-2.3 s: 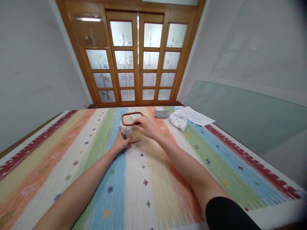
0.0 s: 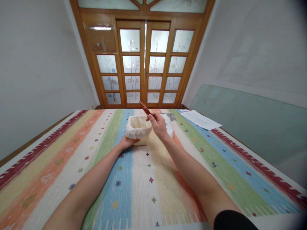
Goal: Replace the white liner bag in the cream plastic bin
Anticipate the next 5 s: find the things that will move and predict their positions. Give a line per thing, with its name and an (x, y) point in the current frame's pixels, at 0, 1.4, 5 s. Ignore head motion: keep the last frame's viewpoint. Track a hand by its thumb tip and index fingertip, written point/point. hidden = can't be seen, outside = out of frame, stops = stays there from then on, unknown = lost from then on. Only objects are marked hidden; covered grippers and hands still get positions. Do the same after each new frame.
white liner bag: (138, 128) (143, 127) (110, 142)
left hand: (140, 139)/(137, 131) (142, 134)/(141, 131) (99, 136)/(100, 125)

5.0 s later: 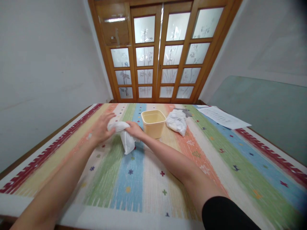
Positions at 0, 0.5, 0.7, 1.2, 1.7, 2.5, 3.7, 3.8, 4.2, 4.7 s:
white liner bag: (124, 134) (121, 139) (123, 137) (117, 133) (109, 139) (121, 140) (122, 137) (122, 137) (128, 142) (127, 137)
left hand: (114, 128)/(116, 117) (116, 131)/(121, 130) (112, 130)/(114, 130) (102, 132)/(104, 128) (125, 141)/(129, 138) (118, 136)/(119, 136) unknown

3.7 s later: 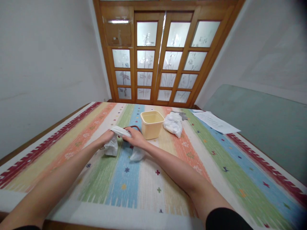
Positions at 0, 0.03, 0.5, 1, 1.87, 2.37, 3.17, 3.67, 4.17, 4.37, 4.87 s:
brown bin rim ring: (132, 132) (132, 132) (132, 132) (132, 132) (132, 132) (132, 132) (130, 131) (117, 126) (117, 128) (117, 128) (115, 126)
white liner bag: (120, 135) (119, 135) (126, 141) (125, 135) (123, 140) (123, 132) (110, 125) (107, 134) (115, 124) stops
right hand: (124, 137)/(124, 132) (124, 136)/(124, 133) (130, 121)/(129, 119) (131, 117)/(129, 116) (128, 119)/(125, 120) (132, 117)/(130, 117) (128, 138)/(127, 139) (112, 132)/(112, 132) (134, 154)/(131, 155) (171, 129)/(169, 131) (177, 120)/(178, 118)

